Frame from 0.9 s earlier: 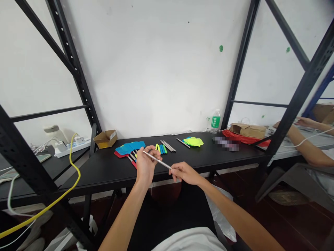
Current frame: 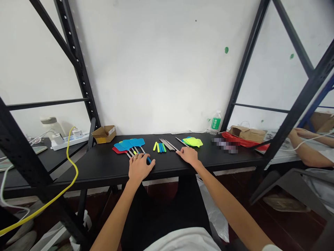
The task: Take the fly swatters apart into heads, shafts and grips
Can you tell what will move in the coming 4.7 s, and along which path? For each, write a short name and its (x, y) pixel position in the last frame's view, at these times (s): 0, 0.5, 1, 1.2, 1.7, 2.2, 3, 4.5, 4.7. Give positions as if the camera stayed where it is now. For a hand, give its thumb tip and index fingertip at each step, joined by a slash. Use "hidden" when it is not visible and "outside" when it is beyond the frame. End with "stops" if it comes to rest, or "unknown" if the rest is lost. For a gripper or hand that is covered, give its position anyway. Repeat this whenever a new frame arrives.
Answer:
blue swatter head: (138, 142) (147, 142) (150, 132) (150, 127) (206, 147) (213, 144) (213, 145) (199, 145) (197, 145)
metal shaft: (142, 150) (147, 150) (148, 144) (148, 140) (186, 153) (193, 152) (192, 152) (180, 153) (179, 153)
blue swatter grip: (149, 160) (147, 162) (143, 156) (143, 154) (165, 159) (172, 159) (169, 158) (161, 159) (160, 160)
left hand: (152, 160)/(150, 157) (147, 161)/(148, 160) (143, 156)/(146, 154) (144, 153)/(146, 150) (165, 159)/(165, 157) (168, 162)/(167, 159) (163, 155)/(164, 158) (158, 153)/(156, 153) (158, 153)/(157, 154)
right hand: (177, 151)/(181, 155) (183, 159)/(184, 159) (184, 159)/(183, 160) (184, 159)/(183, 160) (183, 155)/(181, 157) (193, 147)/(188, 151) (193, 148)/(187, 152) (196, 147)/(197, 148) (195, 148)/(195, 150)

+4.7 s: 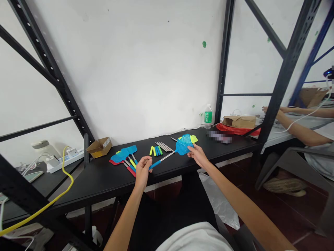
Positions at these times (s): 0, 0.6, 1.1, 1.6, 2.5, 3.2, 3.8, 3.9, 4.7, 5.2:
blue swatter head: (184, 145) (183, 146) (184, 145) (170, 151) (171, 149) (177, 149) (187, 142) (187, 142) (182, 145) (183, 147)
metal shaft: (167, 157) (166, 158) (168, 158) (148, 171) (147, 172) (143, 168) stops
blue swatter grip: (155, 165) (155, 165) (158, 164) (132, 189) (128, 185) (129, 181) (129, 183) stops
left hand: (152, 159)/(151, 159) (153, 160)/(153, 161) (158, 161)/(159, 161) (163, 161)/(161, 168) (161, 159)/(160, 168) (152, 158)/(155, 160) stops
right hand: (187, 146)/(189, 148) (186, 148)/(189, 152) (187, 147)/(188, 148) (174, 155)/(175, 159) (177, 154)/(177, 160) (182, 146)/(182, 148) (191, 142)/(191, 143) (190, 144)/(191, 141) (187, 151)/(186, 150) (190, 147)/(190, 148)

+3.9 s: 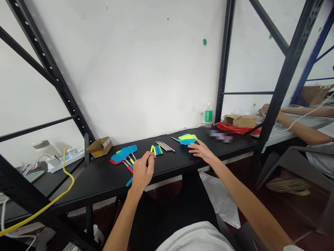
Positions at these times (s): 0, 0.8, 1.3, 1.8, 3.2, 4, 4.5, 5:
metal shaft: (143, 167) (144, 167) (145, 166) (145, 168) (139, 166) (123, 192) (71, 198) (98, 194)
blue swatter grip: (129, 182) (131, 182) (132, 182) (132, 183) (162, 180) (151, 210) (164, 199) (171, 190)
left hand: (152, 157)/(156, 160) (154, 157)/(157, 160) (153, 156)/(157, 159) (155, 157)/(158, 160) (127, 155)/(133, 164) (70, 167)/(105, 194) outside/(49, 210) (21, 188)/(87, 201)
right hand: (190, 143)/(191, 141) (187, 150)/(187, 149) (190, 146)/(190, 147) (197, 141)/(198, 142) (162, 177)/(168, 190) (153, 209)/(161, 233) (159, 209)/(165, 217) (164, 198)/(170, 206)

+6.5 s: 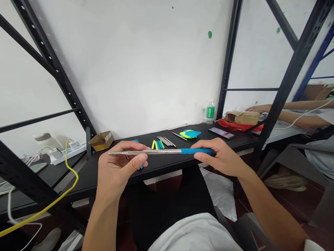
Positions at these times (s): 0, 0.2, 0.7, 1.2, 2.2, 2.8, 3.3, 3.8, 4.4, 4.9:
metal shaft: (149, 152) (152, 154) (162, 160) (167, 161) (175, 139) (182, 144) (174, 139) (178, 138) stops
blue swatter grip: (197, 151) (200, 147) (192, 157) (189, 161) (195, 144) (193, 148) (181, 144) (182, 151) (159, 156) hidden
left hand: (146, 155)/(143, 150) (149, 159)/(145, 155) (164, 160)/(163, 158) (167, 164)/(166, 162) (150, 155)/(151, 151) (153, 157)/(155, 157) (153, 157)/(155, 158) (153, 157)/(154, 157) (148, 154)/(150, 155) (142, 154)/(147, 154)
right hand: (194, 155)/(191, 155) (197, 150)/(194, 151) (189, 160)/(186, 162) (181, 164)/(176, 166) (188, 145)/(189, 150) (188, 146)/(189, 148) (180, 144)/(181, 144) (182, 154)/(182, 148) (155, 171)/(160, 158) unknown

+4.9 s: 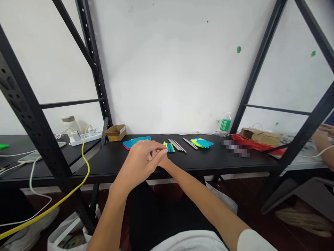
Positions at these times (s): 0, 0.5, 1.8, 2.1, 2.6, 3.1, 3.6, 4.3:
blue fly swatter: (144, 139) (144, 139) (148, 140) (147, 140) (145, 140) (146, 141) (144, 141) (148, 130)
left hand: (166, 151)/(168, 152) (167, 151)/(168, 153) (147, 156)/(147, 155) stops

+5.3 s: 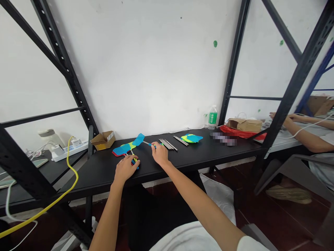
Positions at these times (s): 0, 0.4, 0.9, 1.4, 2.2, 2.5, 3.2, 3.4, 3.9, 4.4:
blue fly swatter: (139, 140) (142, 137) (141, 141) (139, 142) (139, 143) (139, 143) (136, 144) (132, 146) (134, 138) (133, 145)
blue fly swatter: (122, 149) (123, 148) (129, 146) (129, 146) (124, 143) (121, 147) (121, 143) (123, 144) (127, 145) (130, 147)
left hand: (138, 161)/(138, 159) (136, 162)/(138, 160) (134, 160)/(128, 156) (131, 161)/(127, 161) (128, 159)/(125, 158) (127, 158)/(124, 155) (130, 159)/(128, 156) (131, 159)/(129, 157) stops
right hand: (153, 146)/(152, 145) (155, 146)/(154, 144) (153, 147)/(151, 146) (146, 154)/(144, 152) (146, 154)/(144, 153) (146, 155)/(144, 153) (147, 153)/(145, 151) (150, 149)/(147, 146) (153, 146)/(150, 142) (150, 149)/(147, 147)

